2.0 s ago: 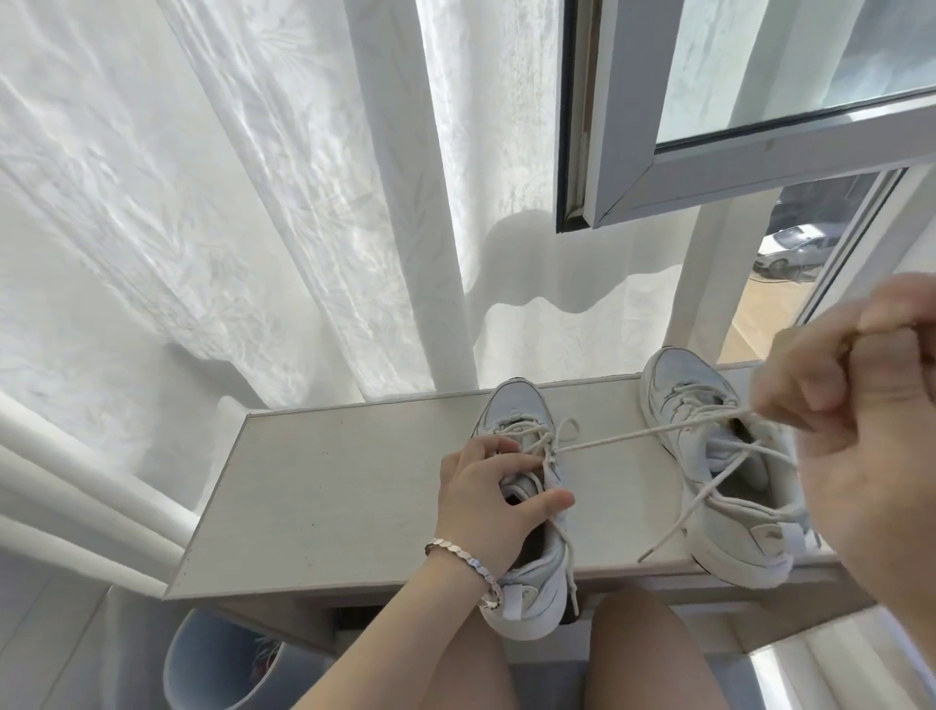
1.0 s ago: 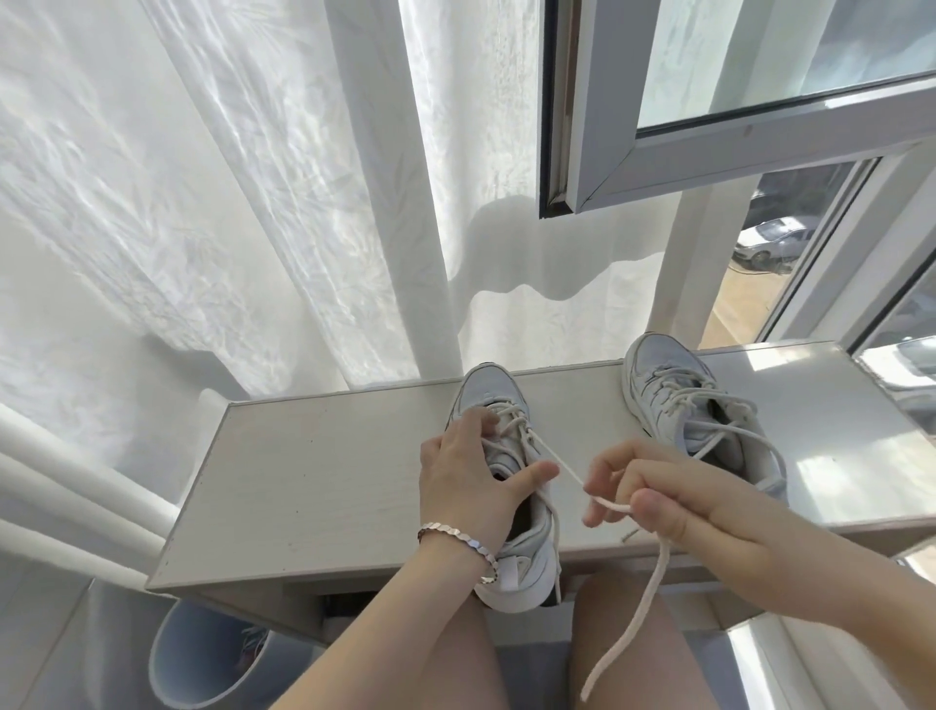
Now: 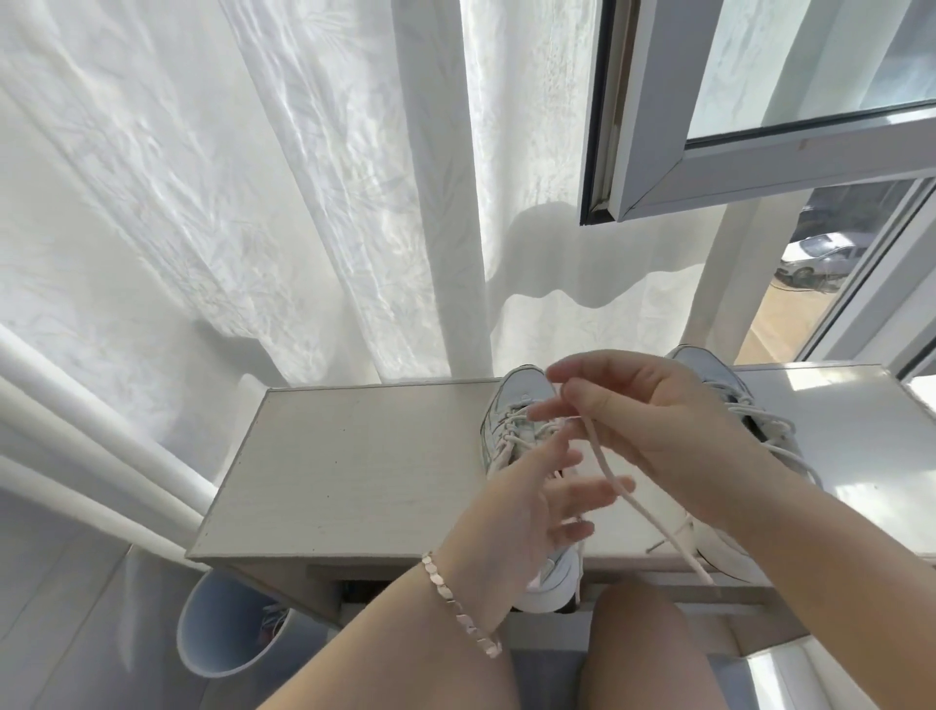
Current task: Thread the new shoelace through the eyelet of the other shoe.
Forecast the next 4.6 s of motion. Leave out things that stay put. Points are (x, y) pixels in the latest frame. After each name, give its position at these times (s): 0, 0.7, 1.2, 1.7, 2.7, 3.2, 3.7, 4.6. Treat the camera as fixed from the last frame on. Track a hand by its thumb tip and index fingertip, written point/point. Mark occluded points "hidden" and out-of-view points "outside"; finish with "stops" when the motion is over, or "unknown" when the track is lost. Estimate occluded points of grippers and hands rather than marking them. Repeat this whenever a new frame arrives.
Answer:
white shoelace: (563, 425) (513, 422) (500, 426) (498, 435) (508, 435) stops
left hand: (583, 433)/(596, 452) (390, 384)/(387, 362) (474, 398)/(463, 402) (494, 444)/(488, 432) (492, 443)/(501, 448) (505, 445)/(521, 442) (515, 458)/(514, 452) (549, 483)/(528, 455)
right hand: (553, 385)/(539, 386) (552, 383)/(546, 369) (496, 448)/(502, 440) (499, 461)/(497, 445) (517, 480)/(501, 453) (519, 480)/(503, 453) (510, 475)/(501, 450) (523, 439)/(533, 449)

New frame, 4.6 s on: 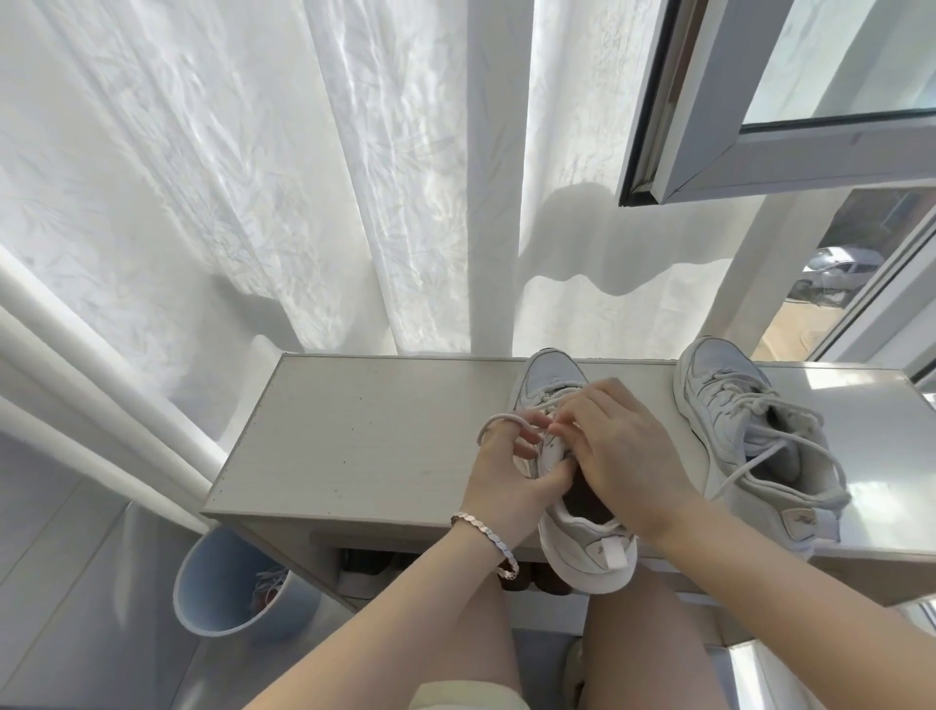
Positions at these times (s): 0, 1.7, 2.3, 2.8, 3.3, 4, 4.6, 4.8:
white sneaker: (567, 471) (592, 461) (593, 467) (593, 467) (596, 466) (564, 453) stops
white shoelace: (544, 413) (585, 411) (620, 393) (617, 388) (631, 404) (590, 406) (582, 403) (581, 402)
left hand: (580, 459)/(559, 430) (585, 458)/(577, 465) (633, 438)/(643, 425) (625, 370)/(651, 374) (658, 469)/(613, 435) (596, 455)/(578, 434) stops
right hand: (555, 414)/(562, 426) (608, 427)/(616, 458) (672, 362)/(651, 387) (630, 428)/(610, 443) (697, 372)/(692, 363) (596, 408)/(606, 408) (588, 404)/(598, 409) (586, 406)/(592, 406)

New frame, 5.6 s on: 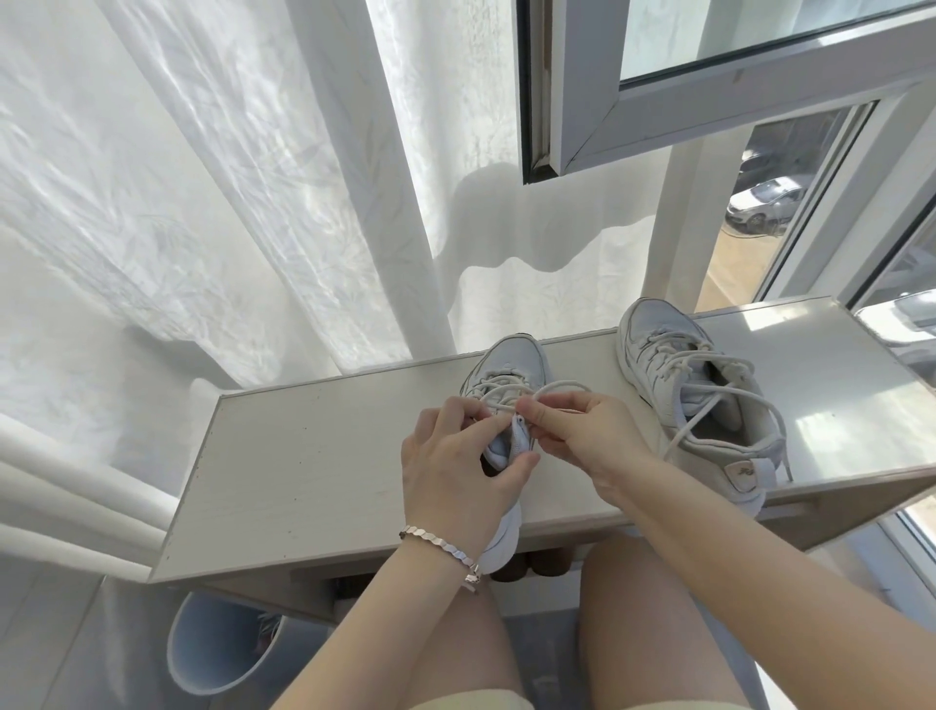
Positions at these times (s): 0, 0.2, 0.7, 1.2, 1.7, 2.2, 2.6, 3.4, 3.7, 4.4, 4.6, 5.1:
white sneaker: (500, 449) (499, 449) (501, 451) (499, 449) (500, 447) (499, 448) (502, 449) (500, 449) (500, 450) (491, 448) (493, 446) (481, 449)
white shoelace: (515, 392) (513, 393) (511, 395) (509, 391) (509, 392) (509, 391) (509, 393) (509, 393) (510, 395) (504, 397) (508, 409) (498, 402)
left hand: (539, 443)/(522, 419) (537, 445)/(520, 420) (537, 445)/(521, 424) (534, 441)/(520, 423) (533, 440)/(520, 426) (536, 443)/(525, 425) (539, 446)/(528, 430) (537, 444)/(525, 423) (540, 447)/(524, 426) (534, 435)/(523, 407) (535, 437)/(517, 398) (527, 440)/(465, 391)
right hand: (511, 402)/(525, 402) (510, 403)/(524, 402) (503, 406)/(524, 406) (503, 401)/(522, 409) (508, 399)/(514, 410) (507, 406)/(520, 404) (517, 418)/(525, 409) (510, 409)/(520, 419) (527, 433)/(522, 427) (528, 421)/(515, 421) (586, 504)/(605, 517) (515, 409)/(539, 454)

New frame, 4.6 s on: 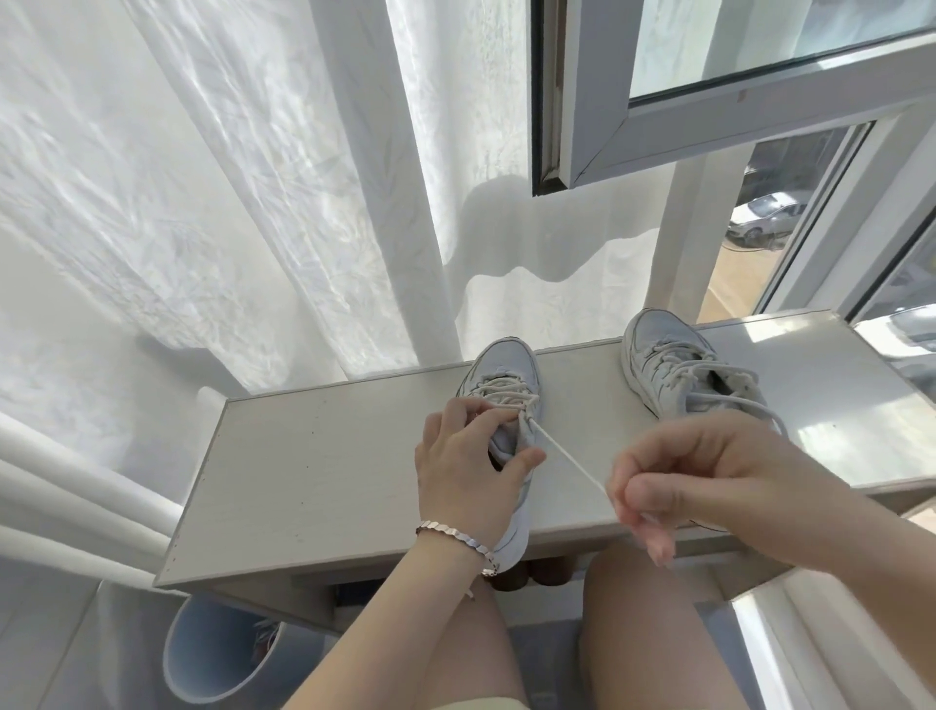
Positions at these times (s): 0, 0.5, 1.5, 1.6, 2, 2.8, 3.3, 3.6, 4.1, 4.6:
white sneaker: (503, 451) (492, 453) (482, 452) (482, 452) (482, 452) (494, 471) (492, 473) (492, 471) (496, 467) (500, 466)
white shoelace: (524, 413) (508, 408) (504, 401) (499, 399) (482, 390) (468, 414) (462, 419) (462, 418) (466, 416) (469, 415)
left hand: (544, 443)/(526, 404) (536, 446)/(474, 397) (581, 457)/(590, 445) (562, 448)/(584, 443) (455, 416)/(470, 431) (462, 435)/(463, 437) (479, 452)/(466, 443) (483, 448)/(465, 437) (488, 445)/(477, 439) (475, 445)/(468, 436)
right hand: (601, 507)/(620, 520) (524, 415)/(549, 460) (547, 327)/(533, 345) (537, 331)/(512, 331) (523, 382)/(501, 375) (541, 462)/(507, 450) (473, 444)/(483, 436) (476, 447)/(485, 442) (506, 442)/(483, 442) (493, 441)/(481, 438)

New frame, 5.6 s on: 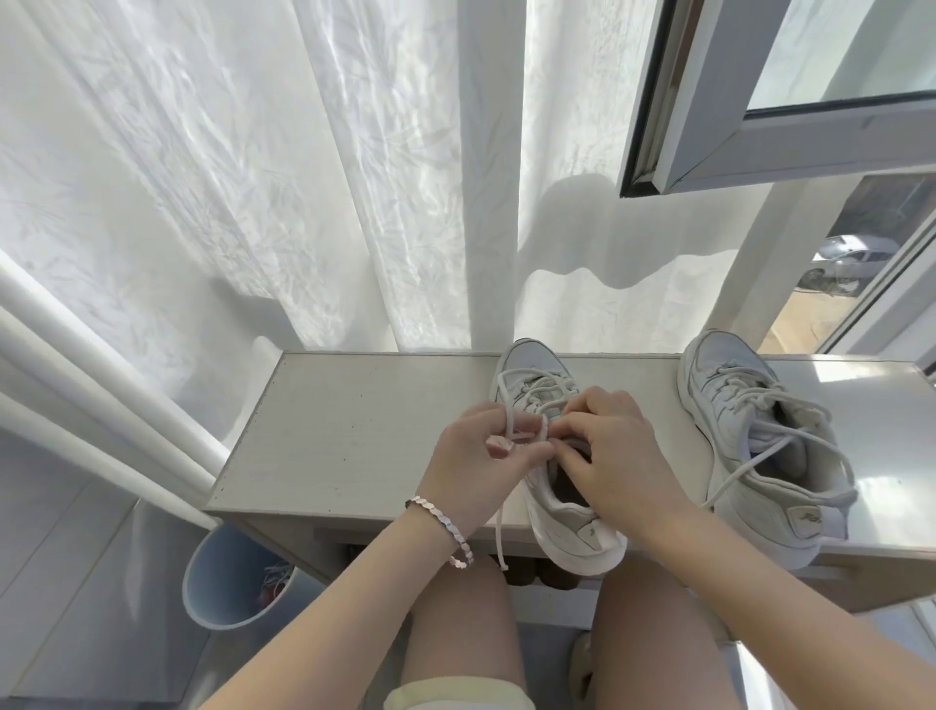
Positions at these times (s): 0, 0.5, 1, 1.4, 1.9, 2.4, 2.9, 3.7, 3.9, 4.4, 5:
white sneaker: (553, 454) (562, 454) (564, 453) (576, 463) (576, 463) (572, 452) (558, 443) (553, 443) (551, 443) (547, 443) (542, 441)
white shoelace: (532, 398) (571, 418) (556, 411) (534, 409) (614, 404) (600, 391) (584, 396) (581, 402) (581, 404) (562, 410) (539, 419)
left hand: (548, 442)/(549, 424) (546, 424)/(541, 414) (528, 449)/(518, 478) (560, 339)/(581, 367) (614, 329)/(645, 345) (655, 450)/(589, 408) (583, 430)/(579, 437) (558, 427)/(582, 437) (566, 425)/(574, 427) (509, 398)/(533, 405) (437, 385)/(458, 403)
right hand: (545, 430)/(537, 433) (727, 356)/(728, 364) (592, 431)/(584, 430) (535, 424)/(551, 450) (610, 439)/(605, 466) (647, 405)/(652, 381) (605, 431)/(617, 422) (570, 423)/(582, 427) (563, 433)/(566, 435) (552, 435)/(578, 415) (561, 443)/(575, 408)

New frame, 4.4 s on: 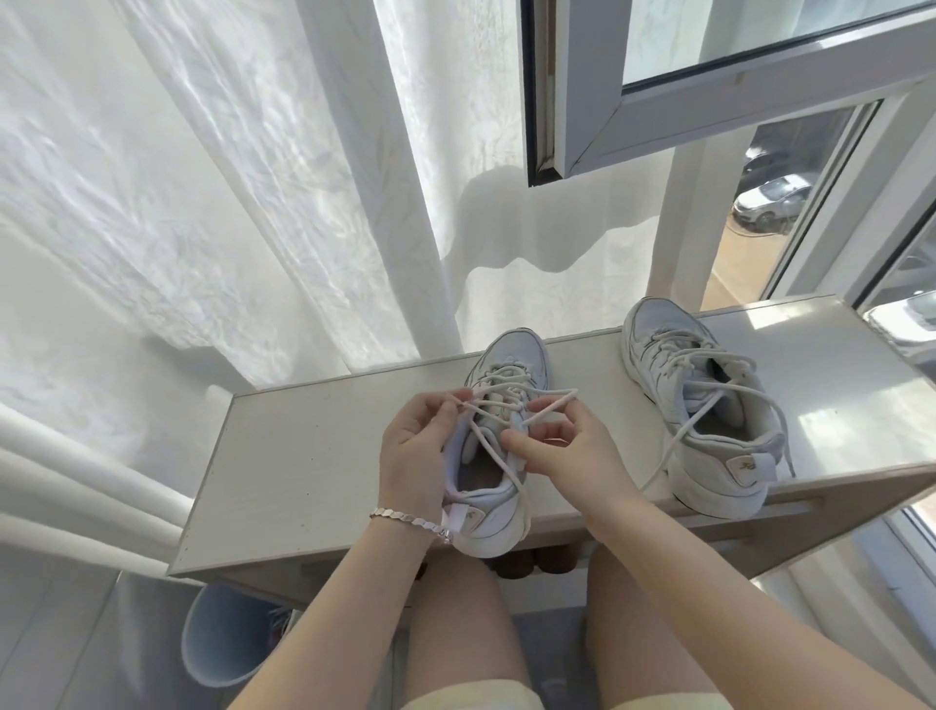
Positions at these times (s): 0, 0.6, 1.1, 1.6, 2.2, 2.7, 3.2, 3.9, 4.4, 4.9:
white sneaker: (496, 442) (491, 440) (530, 461) (526, 461) (528, 465) (525, 468) (525, 473) stops
white shoelace: (503, 407) (484, 420) (516, 422) (515, 430) (519, 438) (520, 440) (519, 445) (517, 447) (514, 450) (509, 450)
left hand: (450, 405)/(470, 409) (378, 406)/(400, 421) (487, 395)/(478, 399) (492, 401)/(473, 392) (503, 403)/(480, 398) (509, 405)/(505, 402) (502, 385)/(501, 398) (520, 402)/(522, 402) (492, 405)/(499, 408) (481, 413)/(477, 430)
right hand: (498, 434)/(521, 409) (510, 439)/(516, 402) (529, 381)/(518, 375) (500, 397)/(491, 397) (486, 403)/(489, 405) (505, 404)/(511, 389) (517, 417)/(521, 412) (504, 417)/(516, 412) (502, 422)/(510, 416) (483, 418)/(486, 416)

